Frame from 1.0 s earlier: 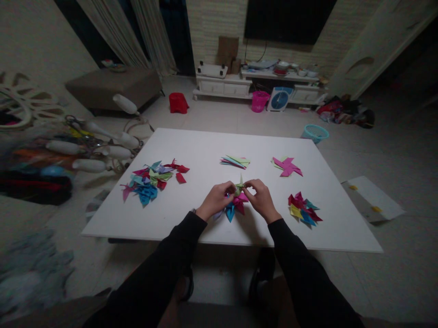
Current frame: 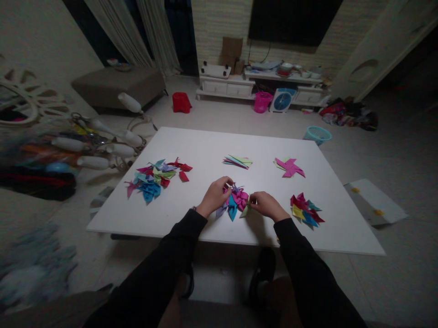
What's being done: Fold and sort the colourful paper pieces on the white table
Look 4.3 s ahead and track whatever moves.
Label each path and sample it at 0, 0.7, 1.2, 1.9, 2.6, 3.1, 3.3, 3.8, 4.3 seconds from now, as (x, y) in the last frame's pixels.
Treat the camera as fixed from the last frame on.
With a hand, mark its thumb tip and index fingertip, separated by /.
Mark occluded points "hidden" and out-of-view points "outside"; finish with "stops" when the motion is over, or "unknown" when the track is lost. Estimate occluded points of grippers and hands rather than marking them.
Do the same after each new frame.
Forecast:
red folded paper piece: (183, 177) (183, 177) (185, 174) (231, 171) (244, 187) (256, 186) (274, 199) (300, 222) hidden
left hand: (230, 189)/(234, 187) (194, 189)/(193, 179) (196, 187)/(194, 182) (227, 187)/(231, 185) (240, 203)/(245, 202) (236, 196)/(243, 186) (235, 196)/(242, 187) (231, 193)/(238, 185) (212, 186)/(208, 177)
right hand: (252, 204)/(251, 206) (252, 198)/(250, 199) (253, 197)/(252, 198) (249, 188)/(247, 188) (244, 191)/(243, 192) (256, 188)/(255, 190) (277, 199)/(276, 200) (304, 222)/(302, 220) (276, 208)/(276, 206)

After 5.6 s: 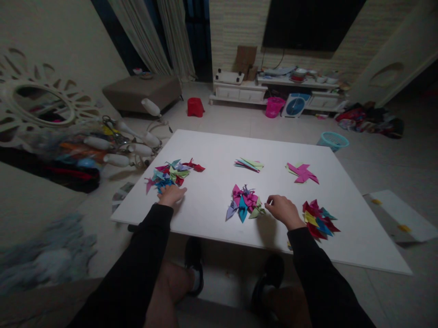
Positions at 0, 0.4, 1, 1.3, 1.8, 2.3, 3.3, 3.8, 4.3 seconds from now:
blue folded paper piece: hidden (166, 188) (228, 174) (243, 187) (253, 192) (255, 194) (300, 208) hidden hidden
right hand: (267, 204)/(268, 205) (266, 204)/(267, 205) (265, 195)/(264, 196) (260, 192)/(258, 190) (255, 196)/(252, 194) (255, 195)/(254, 197) (303, 208)/(306, 206) (281, 198)/(284, 199) (281, 199)/(282, 200)

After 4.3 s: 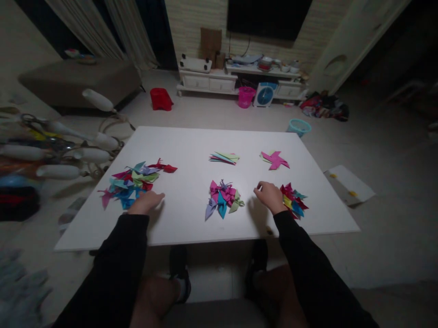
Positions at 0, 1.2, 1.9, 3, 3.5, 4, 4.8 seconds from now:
blue folded paper piece: (139, 194) (230, 192) (311, 194) (307, 200) stops
dark red folded paper piece: (147, 186) (147, 186) (147, 186) (147, 186) (145, 191) (168, 188) (219, 182)
left hand: (168, 192)/(162, 195) (226, 200)/(230, 202) (223, 196)/(228, 198) (183, 186)/(184, 180) (170, 193)/(160, 192) unknown
right hand: (258, 189)/(259, 189) (233, 197)/(230, 195) (314, 196)/(312, 196) (242, 189)/(241, 192) (236, 188)/(236, 192) (239, 190)/(239, 193) (235, 190)/(235, 194)

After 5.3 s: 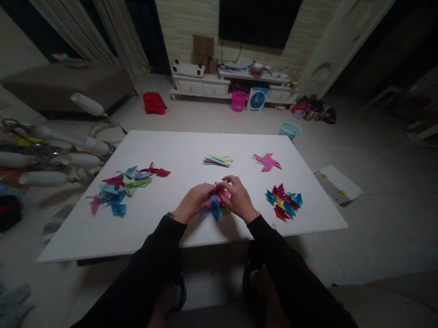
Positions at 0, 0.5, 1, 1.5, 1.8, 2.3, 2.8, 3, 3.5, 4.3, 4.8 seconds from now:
dark red folded paper piece: (222, 190) (219, 192) (221, 192) (230, 189) (276, 186) (289, 188) (286, 189) stops
blue folded paper piece: (118, 210) (118, 210) (118, 210) (118, 210) (118, 210) (118, 210) (118, 210) (118, 210) (116, 210) (200, 180) (219, 192)
left hand: (212, 195)/(214, 197) (214, 197)/(217, 198) (215, 197)/(219, 198) (212, 194)/(220, 187) (212, 195)/(221, 188) (210, 190)/(218, 182) (196, 195)/(202, 188) (179, 194)/(178, 188) (148, 206)/(138, 208) (195, 187)/(199, 184) (213, 198)/(216, 197)
right hand: (222, 192)/(218, 186) (221, 196)/(219, 196) (220, 195)/(221, 197) (230, 189)/(231, 192) (279, 183)/(278, 186) (293, 187)/(292, 188) (272, 182)/(271, 178) (247, 184)/(246, 181) (225, 189)/(223, 190) (224, 189)/(221, 189) (222, 193)/(219, 187)

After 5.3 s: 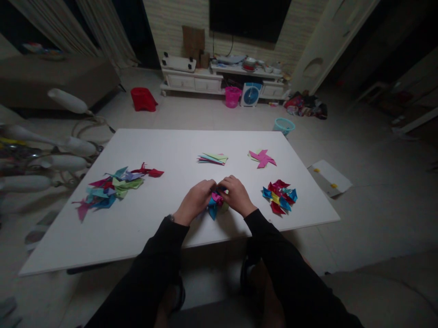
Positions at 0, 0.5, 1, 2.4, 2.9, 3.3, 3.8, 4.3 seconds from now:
blue folded paper piece: (218, 189) (254, 176) (269, 179) stops
light green folded paper piece: hidden hidden hidden hidden hidden (115, 193) (115, 193) (129, 188)
left hand: (212, 193)/(215, 192) (208, 194)/(215, 188) (206, 187)/(213, 181) (204, 192)/(210, 186) (203, 190)/(210, 183) (183, 190)/(184, 183) (142, 196)/(131, 198) (155, 193)/(146, 195)
right hand: (219, 191)/(217, 191) (256, 177)/(254, 178) (271, 181)/(271, 180) (268, 185)/(271, 181) (266, 184)/(270, 181) (262, 182)/(267, 175) (238, 184)/(240, 178) (236, 187)/(237, 184)

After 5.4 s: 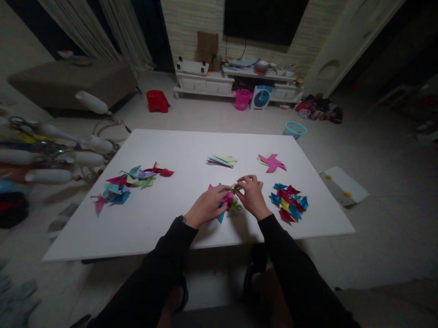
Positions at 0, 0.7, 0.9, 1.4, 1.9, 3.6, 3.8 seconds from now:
light green folded paper piece: (234, 189) (287, 195) (308, 210) (308, 215) (308, 216) (326, 221) (326, 221)
red paper crane: (166, 173) (166, 173) (166, 173) (166, 173) (166, 173) hidden (223, 196)
right hand: (235, 189)/(235, 190) (290, 197)/(288, 198) (312, 211)/(310, 210) (314, 217)/(312, 215) (309, 213)/(308, 209) (240, 203)/(239, 205) (240, 200)/(238, 199)

